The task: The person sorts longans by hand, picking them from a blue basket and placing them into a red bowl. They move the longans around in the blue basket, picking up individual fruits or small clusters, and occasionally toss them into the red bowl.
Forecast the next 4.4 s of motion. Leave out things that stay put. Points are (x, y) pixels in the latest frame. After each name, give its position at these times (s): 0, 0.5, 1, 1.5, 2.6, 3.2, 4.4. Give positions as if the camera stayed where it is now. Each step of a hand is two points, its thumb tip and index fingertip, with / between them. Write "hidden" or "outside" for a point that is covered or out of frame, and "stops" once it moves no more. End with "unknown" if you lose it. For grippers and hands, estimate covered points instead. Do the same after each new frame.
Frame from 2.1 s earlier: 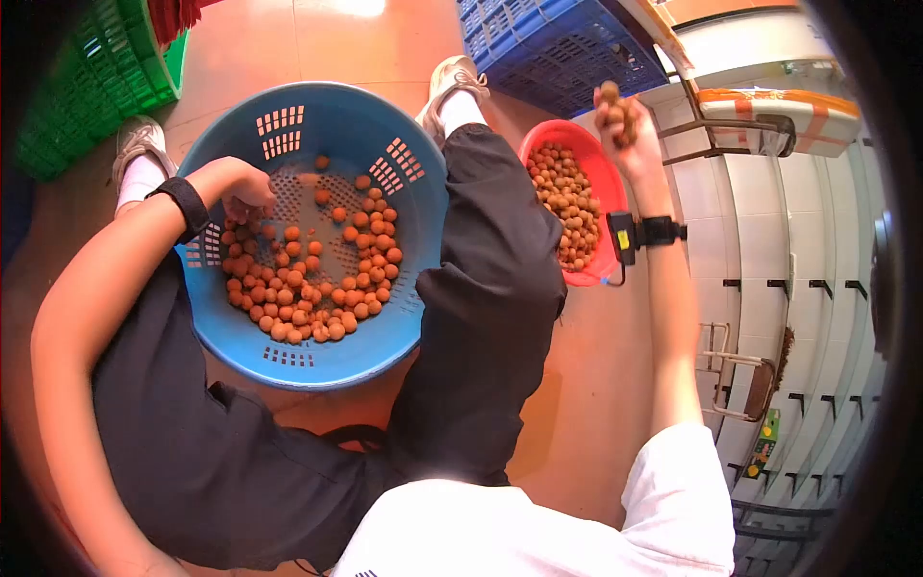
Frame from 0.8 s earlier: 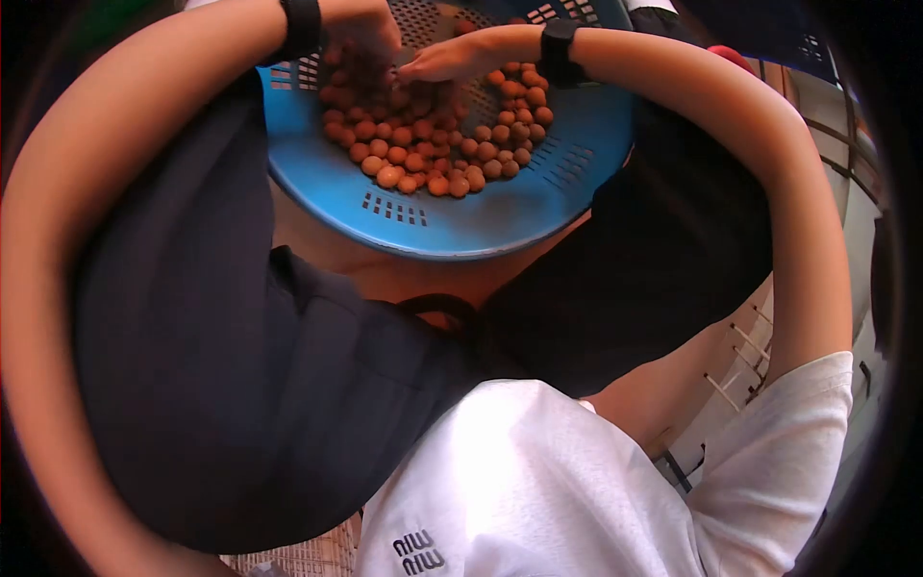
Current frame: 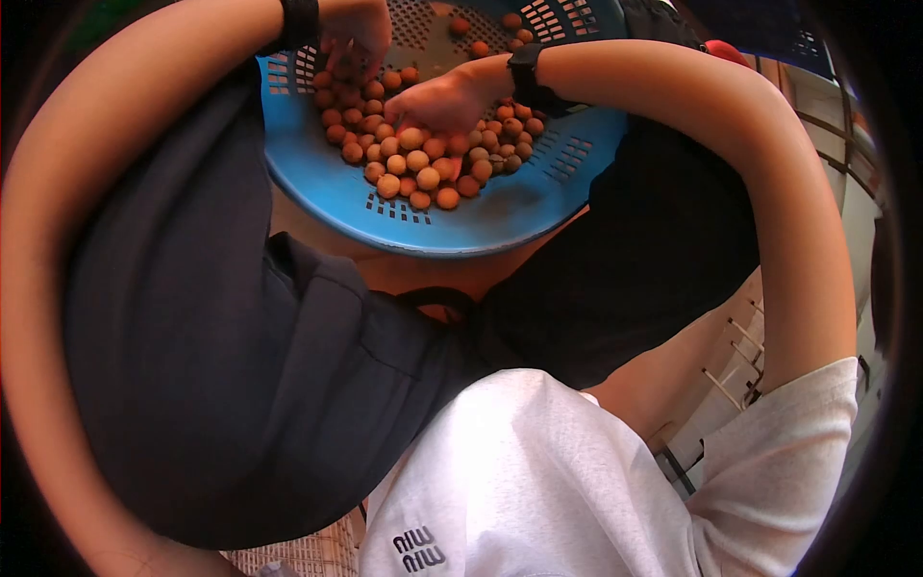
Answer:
handful of longans: (430, 150) (428, 111) outside hidden hidden hidden hidden
handful of longans: hidden hidden hidden hidden hidden (449, 120) outside
left hand: (364, 63)/(341, 78) (366, 64)/(356, 66) (373, 52)/(371, 54) (366, 44)/(378, 43) (354, 59)/(348, 61) (363, 82)/(346, 82) (363, 35)/(353, 42)
right hand: (393, 121)/(400, 144) (387, 98)/(388, 139) unknown

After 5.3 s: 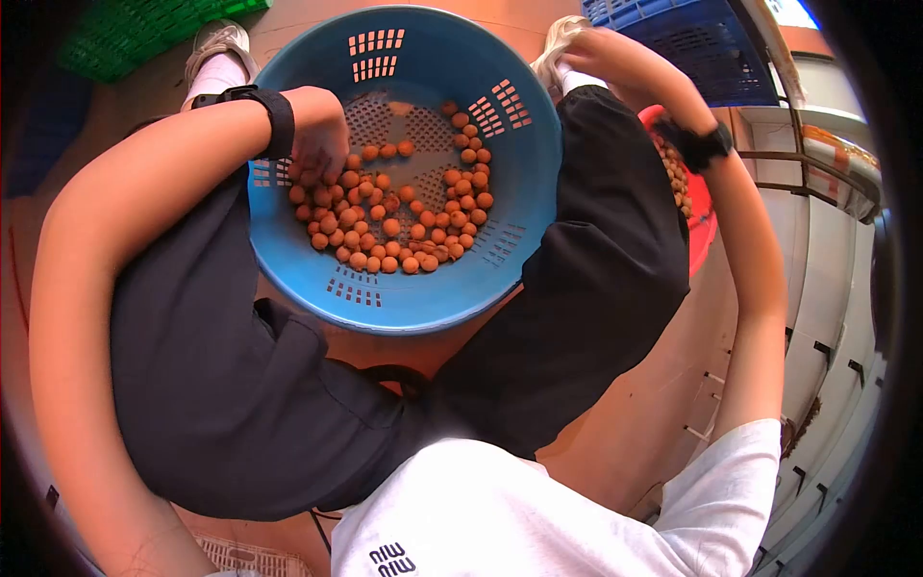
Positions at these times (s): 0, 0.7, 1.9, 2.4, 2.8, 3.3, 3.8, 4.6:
handful of longans: hidden (463, 174) (443, 141) (697, 154) hidden hidden hidden hidden
left hand: (325, 174)/(310, 176) (309, 182)/(324, 190) (334, 165)/(337, 164) (343, 151)/(341, 155) (348, 158)/(353, 154) (338, 169)/(354, 164) (332, 178)/(348, 174) (344, 161)/(344, 166)
right hand: (568, 66)/(572, 62) (437, 164)/(449, 173) (406, 158)/(433, 156) (682, 133)/(686, 153) (632, 89)/(632, 89) (390, 151)/(395, 148) (390, 195)/(403, 210) (390, 235)/(419, 254)

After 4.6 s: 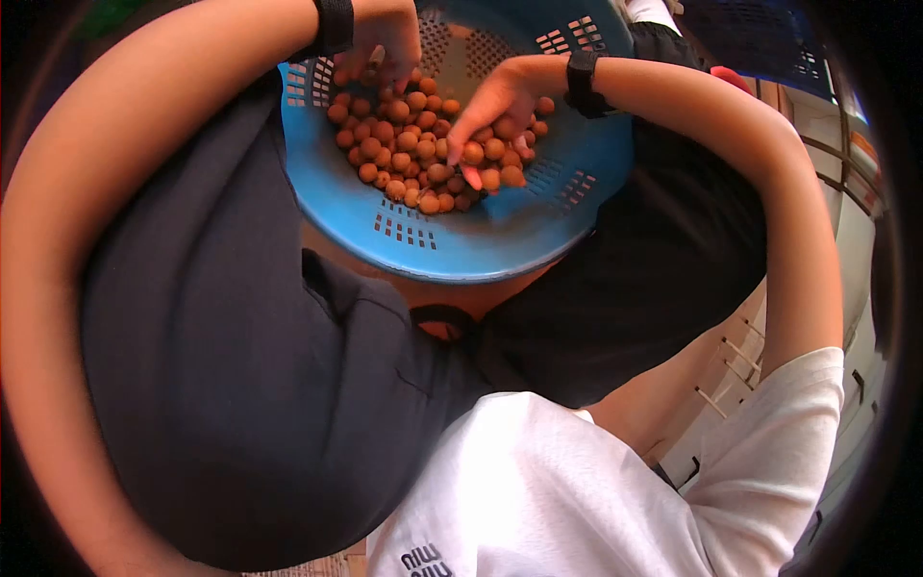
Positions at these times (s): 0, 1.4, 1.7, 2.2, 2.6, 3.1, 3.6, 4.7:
handful of longans: hidden hidden hidden hidden (489, 177) (476, 140) outside hidden
left hand: (394, 77)/(390, 85) (375, 66)/(394, 73) (386, 53)/(392, 53) (381, 46)/(386, 49) (378, 43)/(385, 44) (371, 44)/(371, 44) (377, 47)/(369, 50) (374, 74)/(363, 71)
right hand: (451, 165)/(482, 188) (704, 21)/(683, 14) (523, 65)/(518, 65) (480, 136)/(483, 151) (451, 151)/(461, 179) (431, 127)/(453, 160) outside (531, 139)/(532, 137)

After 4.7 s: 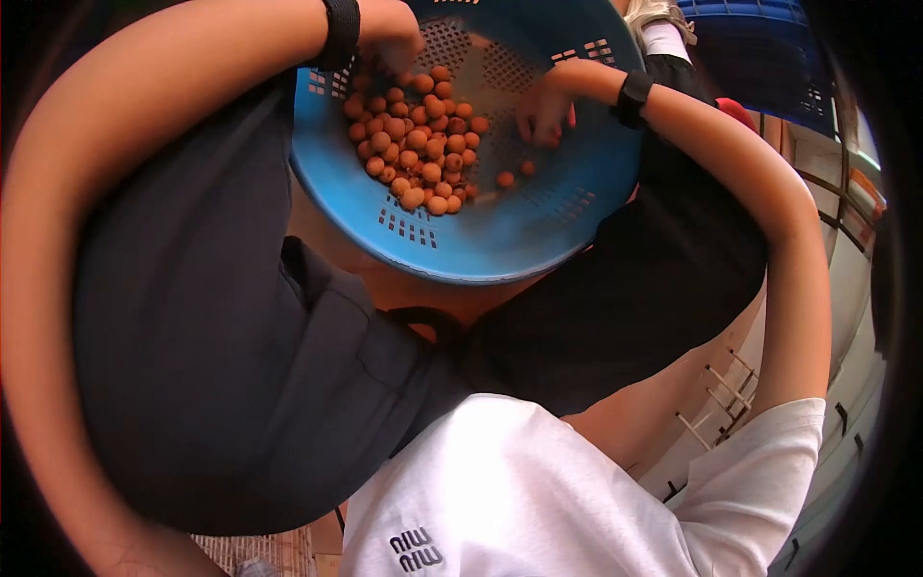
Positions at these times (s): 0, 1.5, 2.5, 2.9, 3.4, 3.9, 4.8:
handful of longans: hidden (466, 152) (481, 125) (486, 109) (682, 5) (741, 170) hidden
handful of longans: hidden (389, 122) (390, 112) (392, 106) (385, 96) (476, 58) (767, 99)
left hand: (394, 72)/(383, 68) (406, 127)/(389, 129) (426, 130)/(390, 124) (424, 128)/(390, 121) (423, 113)/(388, 111) (519, 64)/(486, 65) (795, 123)/(791, 107)
right hand: (538, 151)/(539, 149) (430, 127)/(425, 135) (435, 114)/(456, 140) (440, 99)/(460, 124) outside/(659, 5) (745, 167)/(754, 159) (765, 71)/(768, 65)

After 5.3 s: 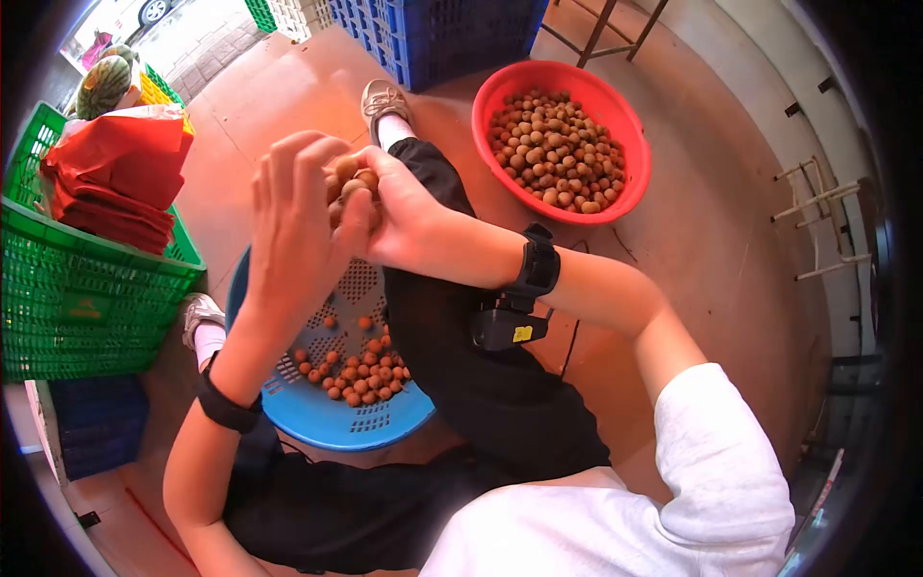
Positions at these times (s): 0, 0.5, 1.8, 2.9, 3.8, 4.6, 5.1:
handful of longans: (350, 189) (565, 125) hidden hidden hidden hidden hidden
handful of longans: hidden hidden hidden (381, 380) (381, 103) hidden hidden
left hand: (347, 189)/(337, 149) (254, 212)/(263, 223) (331, 382)/(341, 373) (338, 382)/(348, 382) (327, 362)/(341, 366) (324, 363)/(330, 360) (321, 361)/(325, 363)
right hand: (359, 147)/(330, 167) (571, 108)/(550, 103) (355, 331)/(343, 338) (359, 388)/(386, 404) (375, 68)/(371, 92) (354, 223)/(348, 218) (378, 332)/(398, 322)

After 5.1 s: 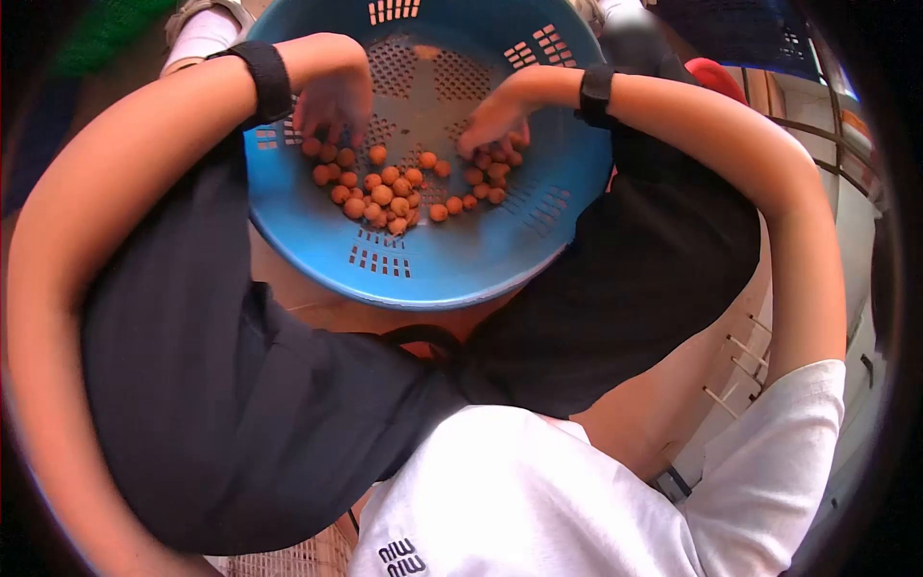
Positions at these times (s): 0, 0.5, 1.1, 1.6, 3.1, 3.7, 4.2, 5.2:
handful of longans: (493, 159) (474, 206) (471, 168) (676, 22) hidden hidden hidden hidden
handful of longans: hidden hidden hidden hidden (472, 218) (444, 194) (441, 140) (444, 183)
handful of longans: hidden hidden hidden hidden hidden (357, 179) (377, 135) (358, 167)
left hand: (345, 138)/(339, 142) (350, 135)/(355, 143) (350, 123)/(356, 130) (350, 118)/(340, 117) (346, 146)/(342, 141) (372, 189)/(367, 188) (399, 129)/(411, 119) (387, 186)/(366, 186)
right hand: (465, 155)/(477, 157) (438, 218)/(463, 228) (484, 183)/(473, 179) (672, 40)/(664, 31) (448, 240)/(466, 230) (433, 216)/(449, 203) (405, 152)/(412, 146) (401, 195)/(427, 201)

